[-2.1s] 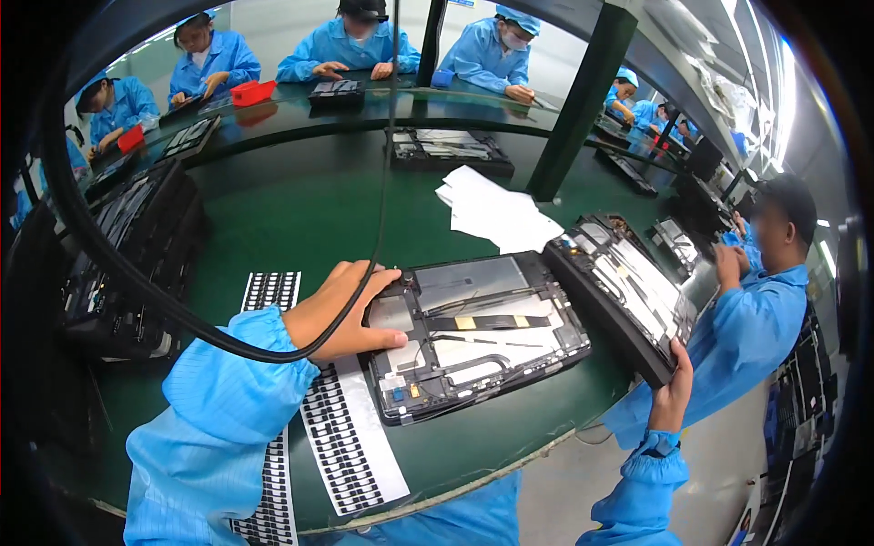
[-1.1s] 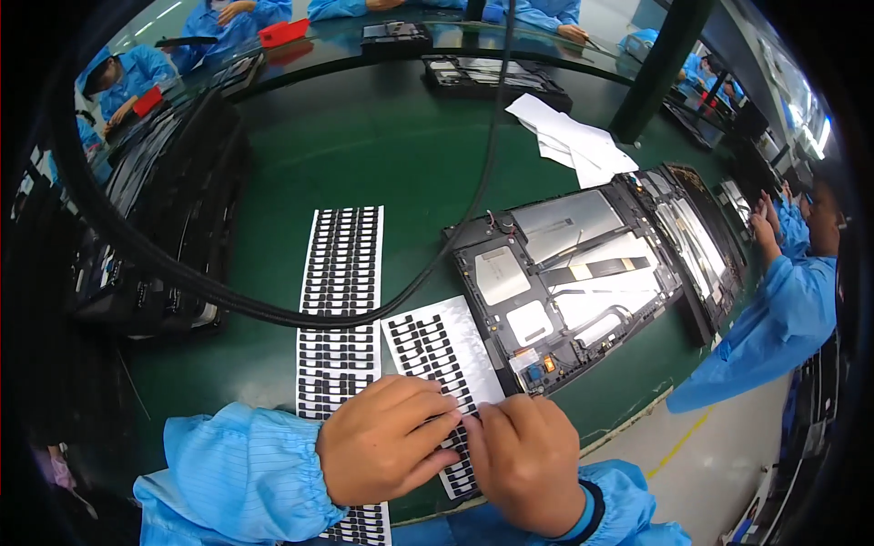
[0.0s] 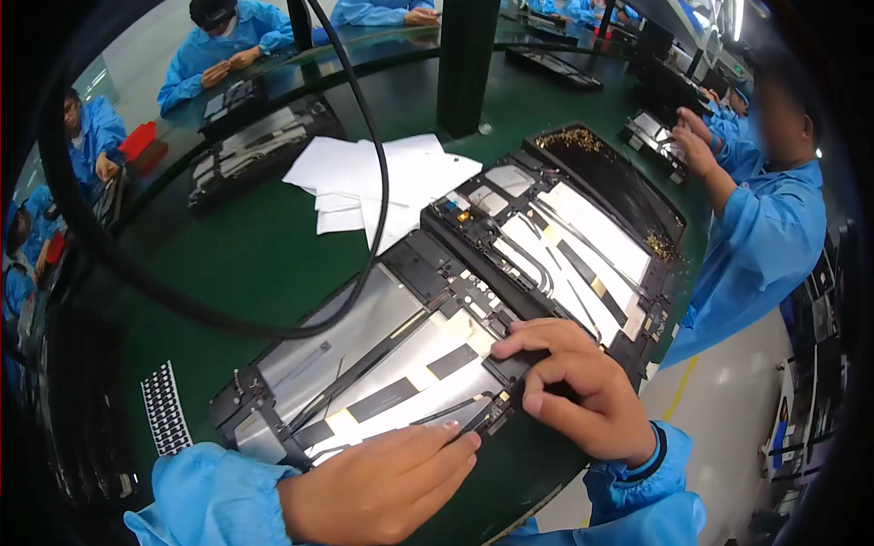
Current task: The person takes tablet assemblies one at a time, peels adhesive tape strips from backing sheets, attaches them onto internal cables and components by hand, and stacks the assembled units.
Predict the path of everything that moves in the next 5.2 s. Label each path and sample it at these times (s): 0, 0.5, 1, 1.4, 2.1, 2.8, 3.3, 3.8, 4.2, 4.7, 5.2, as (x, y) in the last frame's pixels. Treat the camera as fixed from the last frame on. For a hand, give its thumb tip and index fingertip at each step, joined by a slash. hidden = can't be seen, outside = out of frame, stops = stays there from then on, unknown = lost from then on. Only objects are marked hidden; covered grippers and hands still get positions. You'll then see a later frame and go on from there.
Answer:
open tablet assembly: (382, 366) (379, 367) (378, 367) (377, 368) (375, 369) (389, 357) (245, 313) (62, 397) (72, 397) (47, 417) (47, 417)
open tablet assembly: (259, 150) (259, 150) (259, 150) (259, 150) (259, 150) (259, 150) (259, 150) (259, 150) (259, 150) (134, 245) (166, 232)
left hand: (445, 493)/(468, 459) (437, 491)/(463, 464) (456, 491)/(480, 451) (457, 489)/(479, 452) (413, 500)/(446, 452) (305, 316)/(287, 314) (171, 339)/(173, 286) (41, 409)/(51, 420) (47, 427)/(49, 427) (118, 393)/(111, 369) (167, 286)/(126, 265)
right hand: (531, 404)/(532, 402) (515, 416)/(516, 409) (531, 405)/(538, 401) (526, 422)/(518, 404) (510, 417)/(509, 403) (421, 510)/(448, 462) (312, 492)/(355, 338) (66, 452)/(61, 381) (81, 443)/(78, 395) (174, 255)/(174, 253) (225, 188)/(254, 178)

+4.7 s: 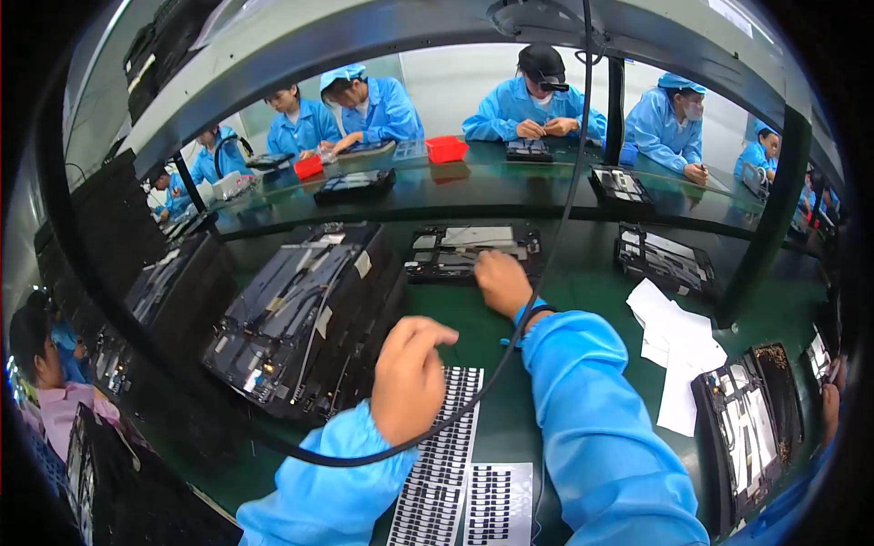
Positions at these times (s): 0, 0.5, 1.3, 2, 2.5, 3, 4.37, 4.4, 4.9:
open tablet assembly: (471, 253) (496, 264) (629, 441) (603, 466) (603, 466) (602, 460) stops
left hand: (429, 356)/(449, 339) (469, 299)/(429, 252) (468, 524)/(482, 479) (453, 510)/(470, 481) (437, 506)/(461, 475) outside/(558, 543) outside/(565, 545) stops
right hand: (482, 279)/(482, 277) (546, 259)/(566, 265) (731, 430)/(719, 423) (494, 485)/(502, 480) (478, 521)/(480, 513) (600, 537)/(605, 533) (601, 545)/(607, 532) (600, 545)/(606, 532) (606, 545)/(614, 531)

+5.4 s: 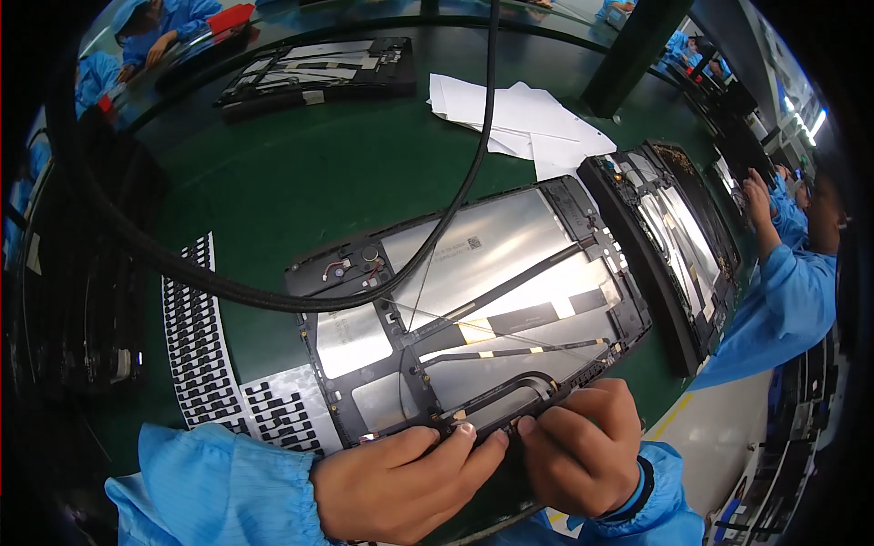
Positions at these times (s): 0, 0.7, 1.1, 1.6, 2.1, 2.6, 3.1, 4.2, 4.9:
open tablet assembly: (468, 311) (470, 305) (467, 304) (486, 296) (486, 296) (485, 298) (501, 289) (514, 285) (479, 288)
left hand: (443, 468)/(475, 455) (429, 480)/(457, 454) (439, 472)/(469, 442) (297, 435)/(288, 392) (294, 426)/(288, 382) (517, 440)/(548, 412) (535, 454)/(566, 414) (535, 426)/(568, 389) (448, 253)/(423, 221)
right hand: (532, 440)/(529, 433) (531, 417)/(535, 413) (532, 415)/(529, 409) (350, 429)/(339, 426) (309, 432)/(316, 421) (605, 365)/(607, 364) (608, 367)/(610, 367) (604, 364)/(610, 360) (504, 417)/(579, 355)

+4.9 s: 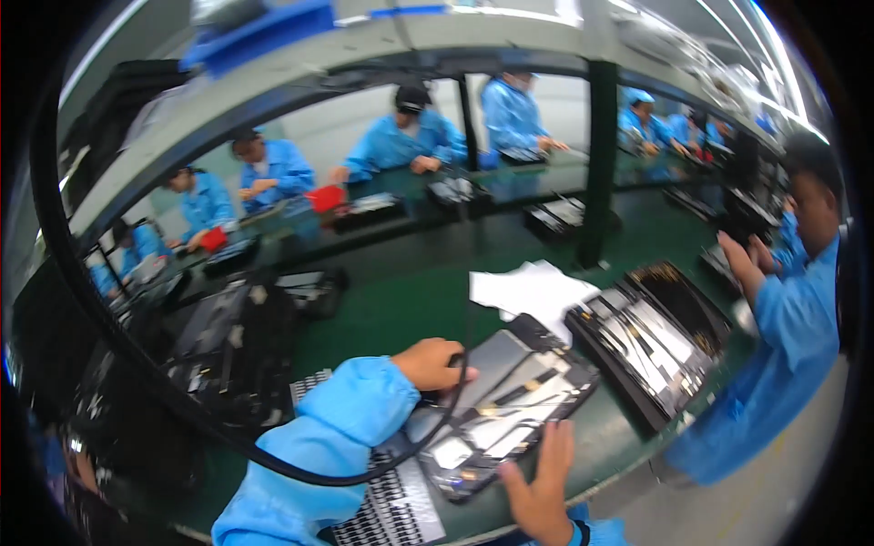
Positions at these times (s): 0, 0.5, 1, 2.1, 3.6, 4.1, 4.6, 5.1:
open tablet assembly: (503, 403) (482, 350) (210, 312) (214, 357) (231, 247) stops
open tablet assembly: (311, 291) (311, 291) (311, 291) (296, 284) (401, 335) (456, 427) (461, 423) (456, 418)
stack of tablet assemblies in black trays: (229, 358) (229, 358) (229, 358) (247, 398) (222, 294) stops
left hand: (474, 378)/(463, 363) (450, 318)/(448, 296) (164, 300)/(166, 315) (221, 472)/(219, 461) (239, 307)/(220, 304) (388, 487)/(351, 390) (396, 545)/(386, 486) (376, 528)/(384, 476)
right hand: (504, 467)/(551, 425) (538, 391)/(560, 366) (220, 331)/(251, 321) (314, 289)/(335, 289) (486, 325)/(495, 333) (542, 376)/(554, 385) (497, 356)/(539, 368) (509, 349)/(531, 344)

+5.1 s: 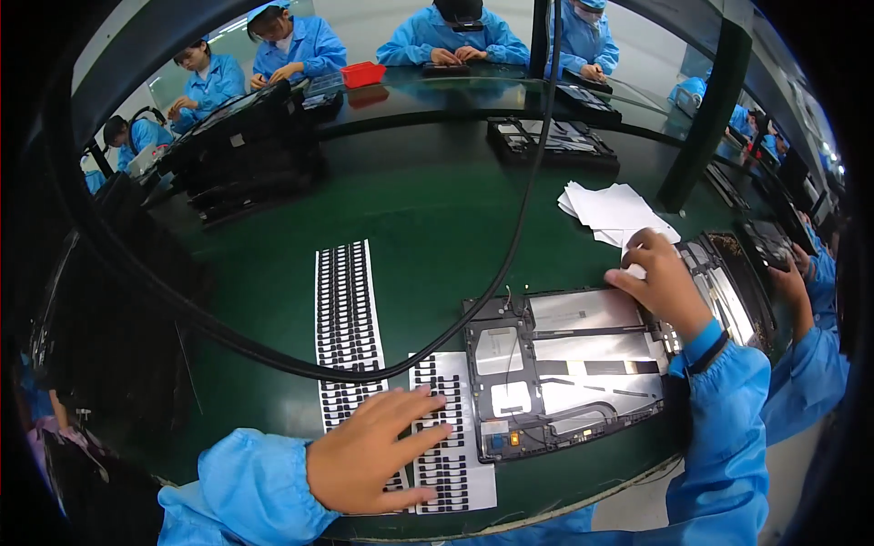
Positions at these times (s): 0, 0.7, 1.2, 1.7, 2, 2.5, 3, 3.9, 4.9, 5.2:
open tablet assembly: (567, 369) (567, 369) (567, 369) (575, 354) (575, 355) (576, 353) (570, 356) (593, 366) (619, 339) (618, 338)
left hand: (431, 496)/(448, 427) (433, 446)/(438, 397) (436, 469)/(465, 429) (503, 473)/(530, 459) (521, 471)/(545, 459) (525, 467)/(550, 455) (506, 478)/(531, 466) (411, 422)/(429, 389) (610, 448)/(632, 423) (612, 446)/(636, 423)
right hand: (607, 281)/(624, 280) (444, 390)/(452, 377) (600, 470)/(606, 465) (591, 442)/(595, 436) (590, 438)/(596, 435) (591, 447)/(598, 432) (596, 444)/(600, 430) (534, 495)/(540, 495) (655, 420)/(659, 419) (651, 420)/(654, 419)

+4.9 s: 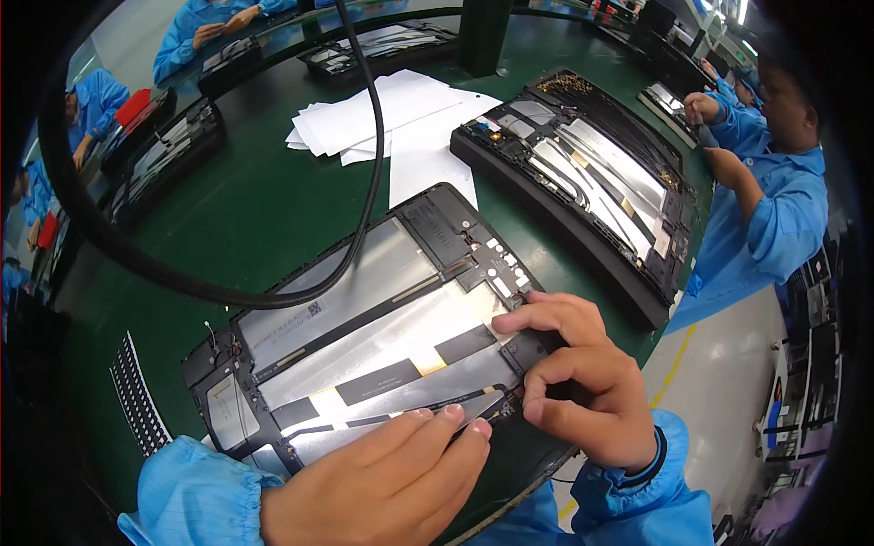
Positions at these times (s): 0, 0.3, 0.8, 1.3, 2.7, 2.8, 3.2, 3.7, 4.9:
open tablet assembly: (376, 348) (372, 346) (371, 342) (365, 354) (83, 444) (83, 444) (83, 444) (96, 439) (75, 426)
open tablet assembly: (164, 157) (164, 157) (164, 157) (164, 157) (164, 157) (164, 157) (78, 247) (426, 214) (355, 403)
left hand: (449, 496)/(471, 457) (453, 492)/(481, 453) (459, 486)/(490, 445) (425, 481)/(486, 439) (88, 383)/(81, 370) (67, 324)/(63, 317) (65, 297)/(50, 282) (179, 482)/(119, 426) (296, 544)/(282, 519)
right hand: (530, 415)/(535, 413) (523, 418)/(527, 416) (531, 423)/(529, 400) (521, 407)/(533, 390) (153, 288)/(157, 254) (134, 202)/(160, 188) (125, 172)/(138, 161) (603, 181)/(572, 143) (388, 523)/(388, 521)

